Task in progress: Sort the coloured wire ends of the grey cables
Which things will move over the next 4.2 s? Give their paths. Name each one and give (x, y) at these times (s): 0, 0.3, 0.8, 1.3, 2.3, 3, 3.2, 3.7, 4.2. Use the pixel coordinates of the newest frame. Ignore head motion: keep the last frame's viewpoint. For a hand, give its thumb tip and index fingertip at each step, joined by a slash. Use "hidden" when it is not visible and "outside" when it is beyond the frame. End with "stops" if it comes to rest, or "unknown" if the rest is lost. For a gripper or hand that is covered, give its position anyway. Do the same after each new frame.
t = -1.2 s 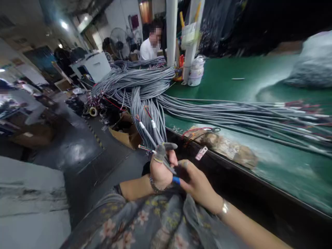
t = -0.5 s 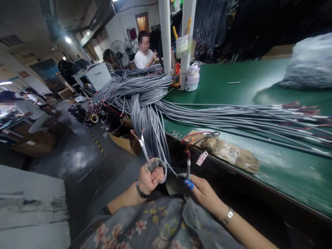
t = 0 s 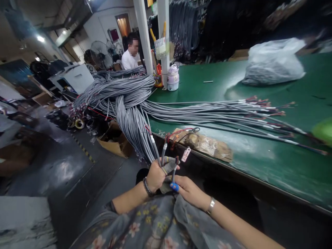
bunch of grey cables with coloured wire ends: (163, 163) (166, 166) (172, 174) (164, 166) (166, 168) (163, 166) (164, 167) (165, 167) (168, 171)
left hand: (177, 162)/(176, 166) (179, 167)/(173, 171) (186, 182)/(176, 185) (176, 166)/(173, 172) (179, 170)/(176, 177) (174, 164)/(171, 171) (177, 166)/(173, 173) (178, 168)/(173, 175) (184, 176)/(177, 181)
right hand: (170, 184)/(167, 190) (177, 177)/(173, 179) (177, 173)/(181, 175) (179, 166)/(180, 171) (179, 165)/(179, 170) (177, 168)/(179, 172) (178, 165)/(178, 170) (178, 166)/(179, 172) (178, 168)/(180, 172)

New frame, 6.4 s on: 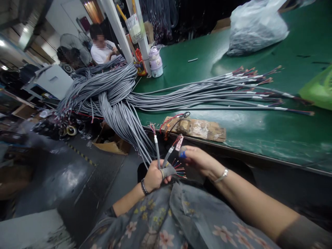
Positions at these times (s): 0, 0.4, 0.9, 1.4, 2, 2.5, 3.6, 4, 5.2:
bunch of grey cables with coloured wire ends: (162, 165) (160, 160) (166, 156) (166, 158) (165, 157) (164, 161) (162, 157) stops
left hand: (178, 168)/(171, 173) (175, 160)/(170, 166) (181, 154)/(176, 160) (181, 157)/(177, 164) (180, 154)/(176, 161) (179, 158)/(174, 164) (175, 152)/(172, 160) stops
right hand: (179, 155)/(185, 156) (182, 141)/(178, 149) (183, 135)/(176, 147) (185, 134)/(174, 143) (181, 137)/(176, 145) (182, 137)/(174, 143) (182, 138)/(178, 144) (181, 137)/(174, 145) (180, 135)/(174, 142)

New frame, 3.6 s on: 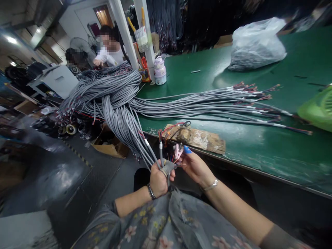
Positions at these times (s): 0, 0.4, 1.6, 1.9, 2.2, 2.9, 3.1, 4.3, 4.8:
bunch of grey cables with coloured wire ends: (161, 164) (162, 164) (163, 164) (164, 164) (163, 165) (168, 173) (163, 170) (166, 165) (161, 167)
left hand: (174, 161)/(171, 168) (176, 160)/(172, 167) (176, 161)/(172, 168) (177, 162)/(173, 169) (176, 162)/(173, 169) (187, 180)/(178, 181) (179, 170)/(174, 174) (181, 164)/(176, 168) (173, 162)/(172, 168)
right hand: (182, 147)/(178, 152) (181, 145)/(174, 152) (180, 144)/(174, 150) (180, 144)/(175, 150) (182, 144)/(175, 150) (175, 173)/(174, 175) (184, 160)/(179, 163) (182, 143)/(175, 152) (182, 146)/(175, 151)

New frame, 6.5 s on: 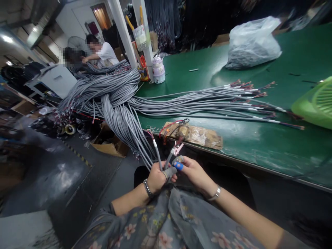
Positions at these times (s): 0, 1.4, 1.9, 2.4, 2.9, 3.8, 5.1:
bunch of grey cables with coloured wire ends: (163, 167) (160, 164) (158, 163) (162, 159) stops
left hand: (180, 168)/(174, 172) (174, 162)/(169, 169) (170, 161)/(167, 166) (176, 158)/(172, 162) (177, 160)/(173, 165) (176, 163)/(172, 166) (173, 159)/(169, 163)
right hand: (173, 163)/(173, 167) (169, 161)/(170, 163) (179, 156)/(177, 162) (180, 141)/(173, 147) (180, 142)/(175, 149) (180, 145)/(174, 149) (183, 139)/(175, 147)

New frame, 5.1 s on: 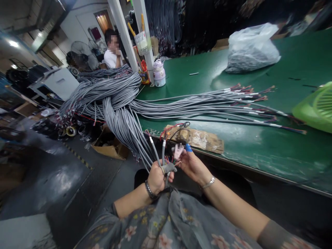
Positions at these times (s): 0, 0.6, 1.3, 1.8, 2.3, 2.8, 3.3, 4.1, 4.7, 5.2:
bunch of grey cables with coloured wire ends: (162, 164) (161, 164) (163, 164) (161, 167) (166, 171) (161, 166) (165, 163) (161, 165) (162, 164) (161, 168)
left hand: (174, 163)/(170, 167) (175, 161)/(172, 165) (176, 162)/(172, 167) (175, 165)/(171, 170) (183, 172)/(176, 179) (175, 163)/(172, 170) (178, 161)/(176, 166) (174, 160)/(172, 166) (175, 160)/(173, 167) (174, 164)/(173, 169)
right hand: (184, 143)/(176, 150) (179, 147)/(176, 150) (179, 147)/(174, 149) (184, 154)/(173, 160) (174, 169)/(177, 169) (178, 164)/(177, 167) (181, 145)/(175, 151) (179, 145)/(174, 150) (187, 145)/(175, 152) (176, 162)/(177, 165)

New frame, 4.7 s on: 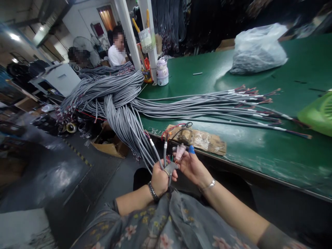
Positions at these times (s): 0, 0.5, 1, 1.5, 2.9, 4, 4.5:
bunch of grey cables with coloured wire ends: (163, 164) (161, 167) (160, 167) (162, 165) (186, 180) (196, 187) (188, 172)
left hand: (177, 160)/(173, 167) (175, 164)/(174, 169) (173, 168)/(174, 166) (175, 166)/(176, 164) (188, 190)/(194, 183) (199, 206)/(197, 207) (195, 189)/(194, 175)
right hand: (189, 146)/(177, 152) (178, 163)/(178, 165) (185, 148)/(175, 154) (183, 146)/(175, 150) (194, 180)/(195, 178) unknown

